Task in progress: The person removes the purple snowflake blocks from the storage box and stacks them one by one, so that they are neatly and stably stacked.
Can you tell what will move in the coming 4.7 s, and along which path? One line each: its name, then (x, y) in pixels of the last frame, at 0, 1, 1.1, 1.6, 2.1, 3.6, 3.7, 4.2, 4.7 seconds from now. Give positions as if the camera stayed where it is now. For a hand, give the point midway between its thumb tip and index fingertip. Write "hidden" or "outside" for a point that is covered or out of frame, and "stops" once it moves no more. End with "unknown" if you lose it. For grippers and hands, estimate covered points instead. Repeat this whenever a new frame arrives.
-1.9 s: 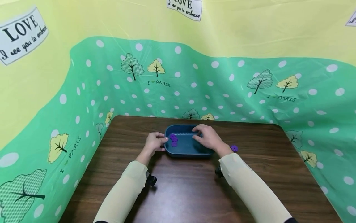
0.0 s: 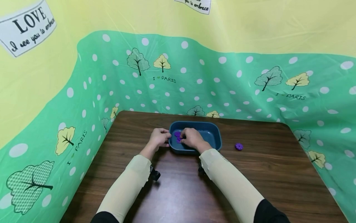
purple snowflake block: (180, 137) (180, 138) (180, 138) (185, 137) (195, 134) (231, 136) (233, 137) (239, 143) (238, 145)
right hand: (185, 141) (185, 139) (185, 138) (190, 138) (199, 136) (238, 139) (240, 140) (247, 147) (247, 148)

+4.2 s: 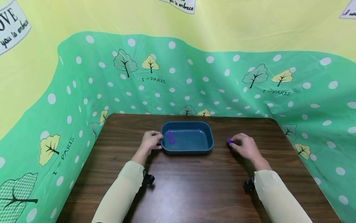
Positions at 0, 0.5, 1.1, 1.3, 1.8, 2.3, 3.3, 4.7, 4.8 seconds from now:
right hand: (237, 143) (237, 145) (237, 145) (237, 145) (239, 145) (236, 135) (197, 132) (175, 141) (174, 141)

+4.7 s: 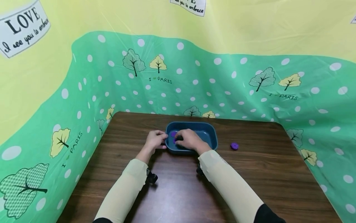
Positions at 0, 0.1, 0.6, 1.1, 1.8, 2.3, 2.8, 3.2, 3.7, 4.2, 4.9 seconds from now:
purple snowflake block: (176, 141) (176, 141) (177, 141) (178, 141) (185, 139) (196, 135) (211, 134) (219, 133) (230, 138) (234, 143) (234, 145)
right hand: (180, 141) (179, 141) (179, 143) (180, 142) (189, 140) (199, 137) (215, 136) (224, 135) (236, 139) (242, 145) (242, 147)

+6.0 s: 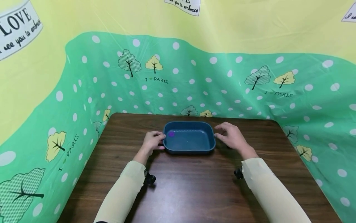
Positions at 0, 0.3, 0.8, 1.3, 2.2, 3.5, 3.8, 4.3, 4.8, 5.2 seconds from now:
purple snowflake block: (172, 134) (172, 134) (172, 134) (172, 134) hidden (175, 139) (179, 138) (190, 134) (203, 133) (216, 133)
right hand: (221, 132) (208, 133) (191, 134) (178, 137) (177, 140) (179, 140) (183, 139) (194, 136) (207, 135) (221, 135)

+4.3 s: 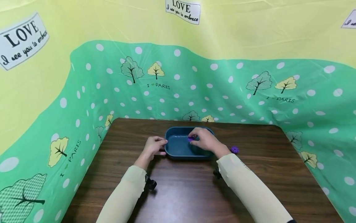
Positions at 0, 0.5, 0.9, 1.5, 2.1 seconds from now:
purple snowflake block: (191, 139) (204, 138) (218, 138) (231, 143) (233, 148)
right hand: (195, 141) (208, 140) (223, 140) (237, 144) (241, 149)

